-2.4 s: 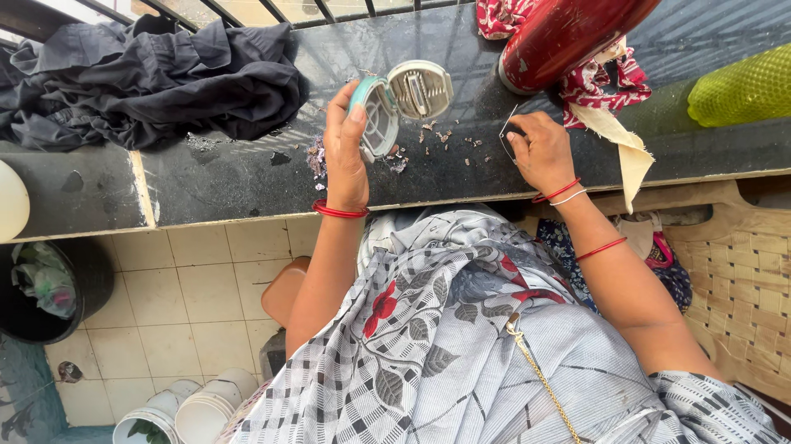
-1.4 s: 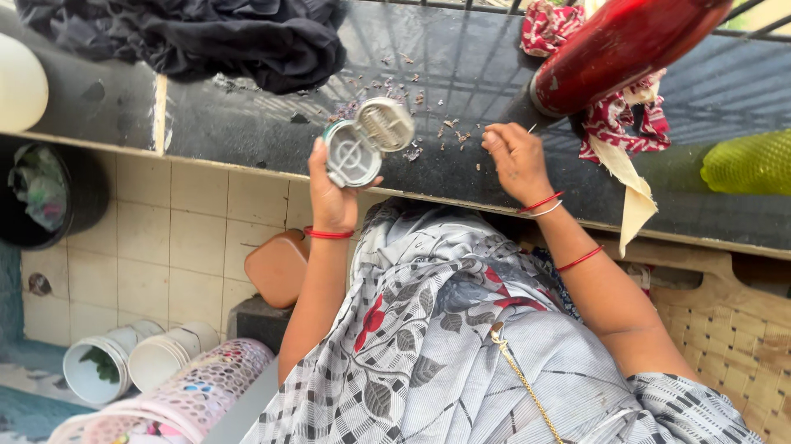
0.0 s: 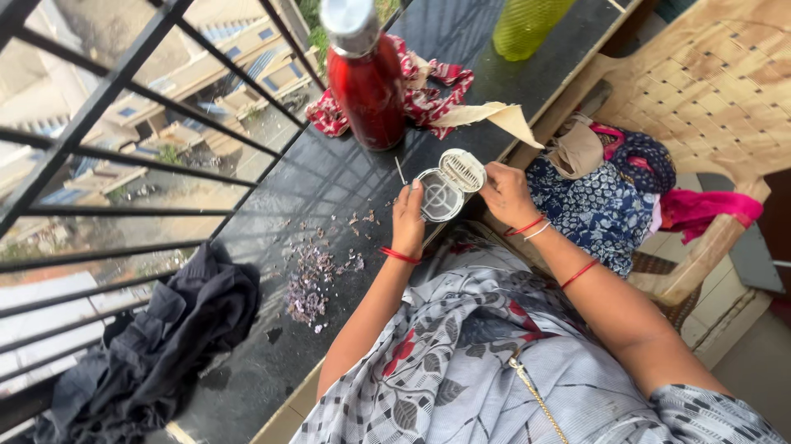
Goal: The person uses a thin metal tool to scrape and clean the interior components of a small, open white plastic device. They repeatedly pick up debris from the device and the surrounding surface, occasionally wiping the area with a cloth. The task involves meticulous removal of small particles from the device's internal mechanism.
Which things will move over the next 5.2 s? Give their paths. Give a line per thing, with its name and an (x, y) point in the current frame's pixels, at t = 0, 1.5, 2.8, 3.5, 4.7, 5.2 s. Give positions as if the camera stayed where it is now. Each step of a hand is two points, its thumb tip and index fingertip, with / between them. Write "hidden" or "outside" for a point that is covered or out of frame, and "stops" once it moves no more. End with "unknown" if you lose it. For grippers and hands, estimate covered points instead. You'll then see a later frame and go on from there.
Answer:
white and teal hinged plastic filter device: (447, 185) (476, 84) (445, 66) (422, 80) (472, 109) (474, 128)
black smartphone: hidden outside (553, 12) (469, 59) (539, 90) (539, 90)
left hand: (415, 185)/(429, 189) (454, 62)/(469, 56) (424, 45)/(440, 42) (399, 61)/(413, 63) (448, 96)/(461, 99) (452, 119)/(459, 124)
right hand: (480, 178)/(482, 180) (489, 76)/(546, 19) (529, 36)/(593, 8) (454, 79)/(502, 29) (485, 134)/(501, 103) (475, 148)/(495, 112)

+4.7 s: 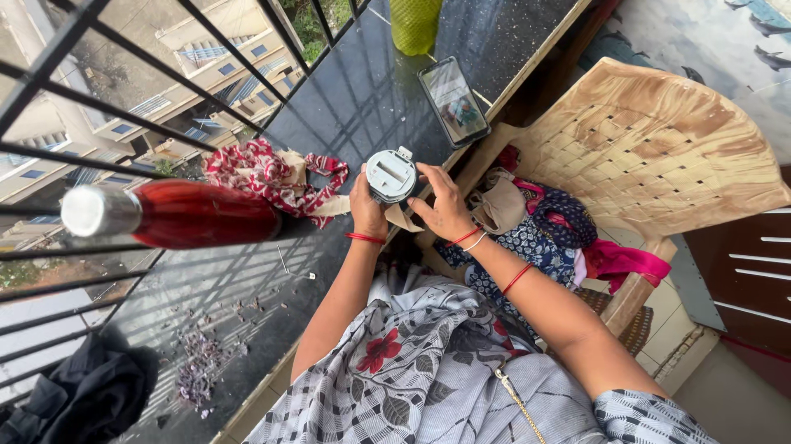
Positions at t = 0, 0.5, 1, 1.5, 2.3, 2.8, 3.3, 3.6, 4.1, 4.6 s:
white and teal hinged plastic filter device: (391, 175) (400, 193) (390, 205) (356, 239) (251, 318) (240, 340) (191, 394) (171, 420) (153, 432) (97, 432)
thin metal safety pin: (287, 268) (287, 268) (287, 268) (287, 268) (287, 268) (300, 275) (258, 317) (213, 376) (187, 384) hidden
left hand: (362, 168)/(379, 165) (376, 187)/(387, 189) (360, 198)/(378, 195) (321, 238)/(341, 240) (216, 332)/(236, 324) (210, 361)/(227, 354) (170, 423)/(182, 407) outside/(170, 437) outside outside/(70, 440)
right hand: (412, 200)/(417, 163) (406, 217)/(414, 174) (406, 206)/(406, 190) (377, 232)/(369, 230) (338, 273)/(339, 269) (317, 298)/(321, 295) (286, 323)/(284, 321) (224, 373)/(223, 367) (186, 384)/(176, 378) (140, 389)/(134, 382)

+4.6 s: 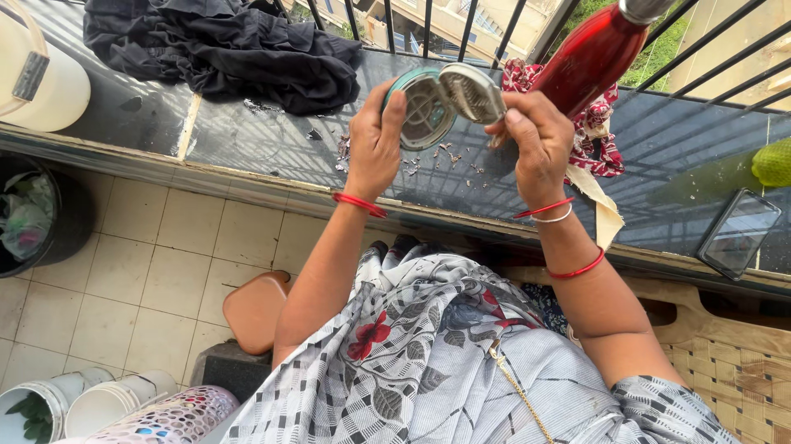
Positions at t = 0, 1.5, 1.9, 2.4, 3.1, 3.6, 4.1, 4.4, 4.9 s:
white and teal hinged plastic filter device: (441, 102) (378, 50) (388, 75) (375, 98) (370, 98) (369, 97) (367, 88) (368, 85) (373, 94)
thin metal safety pin: hidden (423, 39) (450, 25) (443, 43) (434, 66) (447, 70) (415, 56) (415, 54) (407, 53)
left hand: (398, 95)/(406, 84) (344, 30)/(339, 13) (366, 39)/(368, 21) (385, 54)/outside (379, 53)/(366, 40) (374, 55)/(369, 38) (357, 35)/(363, 28) (349, 26)/(362, 22) (377, 49)/(372, 24)
right hand: (511, 115)/(499, 105) (424, 56)/(411, 53) (433, 47)/(433, 38) (394, 41)/(393, 17) (431, 35)/(428, 36) (433, 33)/(439, 34) (423, 53)/(429, 46) (424, 60)/(426, 59) (411, 51)/(410, 51)

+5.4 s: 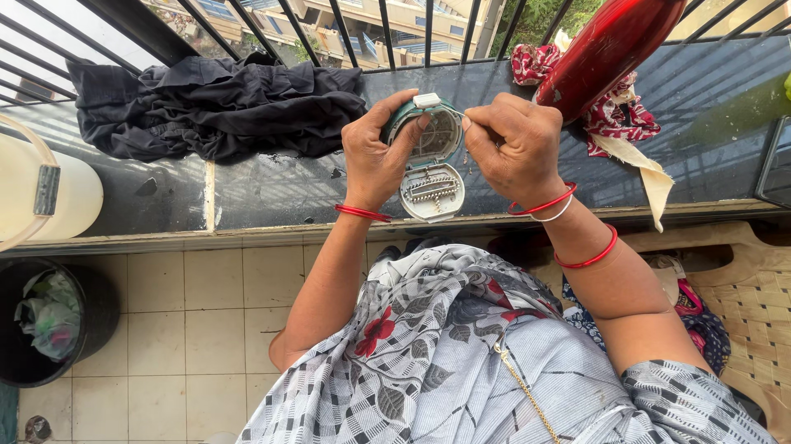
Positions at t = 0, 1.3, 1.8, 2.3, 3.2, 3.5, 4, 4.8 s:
white and teal hinged plastic filter device: (428, 158) (416, 173) (412, 185) (428, 184) stops
thin metal safety pin: (454, 111) (453, 130) (452, 137) (451, 144) (438, 144) (439, 149) (436, 145) (449, 143)
left hand: (428, 119)/(415, 94) (412, 135)/(404, 116) (411, 148)/(393, 145) (430, 145)/(413, 143) stops
right hand: (467, 117)/(467, 120) (475, 137)/(475, 142) (481, 187)/(487, 190) (462, 148)/(463, 149) (452, 152)/(456, 155) (448, 158)/(453, 160) (447, 152)/(449, 155) (463, 147)/(464, 151)

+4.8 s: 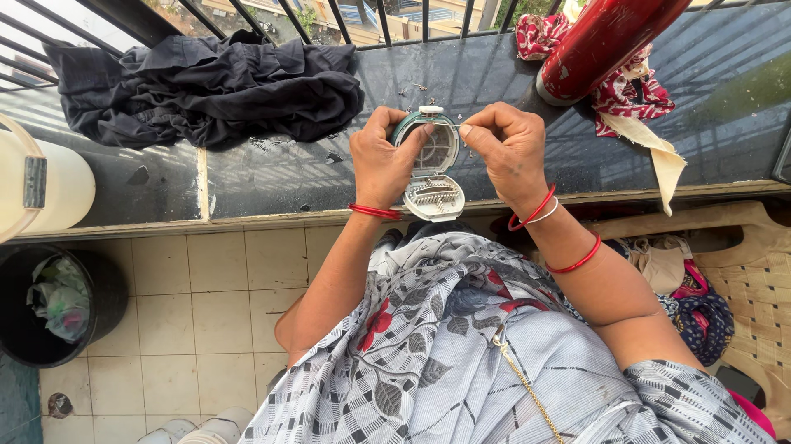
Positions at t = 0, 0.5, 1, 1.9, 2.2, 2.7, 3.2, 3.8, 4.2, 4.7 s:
white and teal hinged plastic filter device: (430, 168) (406, 175) (414, 187) (418, 189) (420, 194) (415, 188) (416, 189) (424, 189) (415, 184) (415, 181)
thin metal safety pin: (450, 125) (490, 145) (475, 173) (501, 179) (505, 176) (452, 152) (446, 148) (453, 154) (458, 158) hidden
left hand: (429, 125)/(411, 126) (399, 136)/(384, 141) (408, 152)/(394, 154) (412, 153)/(399, 154) (414, 158)/(402, 158) (413, 154)/(405, 140) (417, 154)/(408, 140) (423, 153)/(416, 143) (413, 147)/(404, 135) (411, 145)/(402, 131)
right hand: (464, 129)/(465, 133) (501, 147)/(498, 149) (492, 190)/(481, 174) (506, 199)/(493, 182) (515, 186)/(508, 173) (470, 159)/(467, 154) (460, 161)/(453, 148) (462, 169)/(472, 174) (475, 164)/(473, 164) (467, 173)/(462, 164)

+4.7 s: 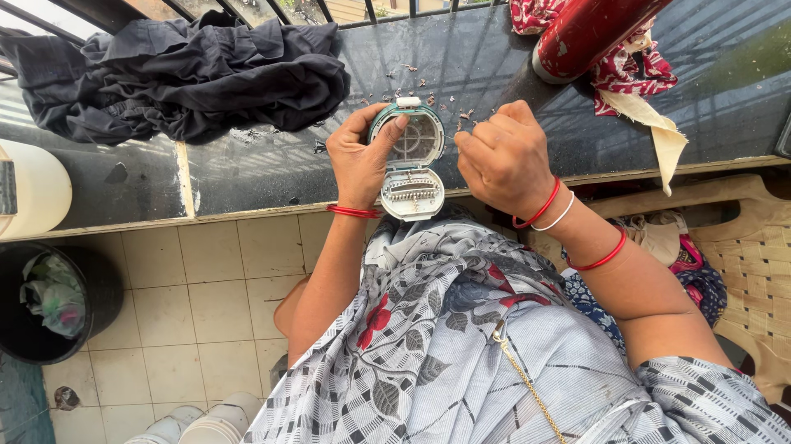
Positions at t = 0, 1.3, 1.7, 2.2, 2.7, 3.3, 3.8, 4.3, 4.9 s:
white and teal hinged plastic filter device: (409, 160) (410, 165) (408, 174) (414, 175) (412, 160) (444, 158) stops
thin metal safety pin: hidden hidden (453, 160) (463, 165) (477, 163) (496, 161) (488, 160) (481, 156) (479, 158)
left hand: (404, 122)/(394, 107) (411, 127)/(403, 110) (417, 135)/(413, 118) (426, 136)/(421, 118) (411, 118)/(402, 108) (446, 117)/(438, 105) (445, 118)/(438, 103) (442, 115)/(433, 104) (436, 116)/(427, 107)
right hand: (464, 150)/(458, 140) (461, 161)/(461, 158) (465, 157)/(458, 159) (475, 161)/(468, 161) (476, 161)/(475, 161) (512, 172)/(507, 169) (500, 172)/(498, 166) (487, 173)/(489, 164) (489, 177)/(488, 167)

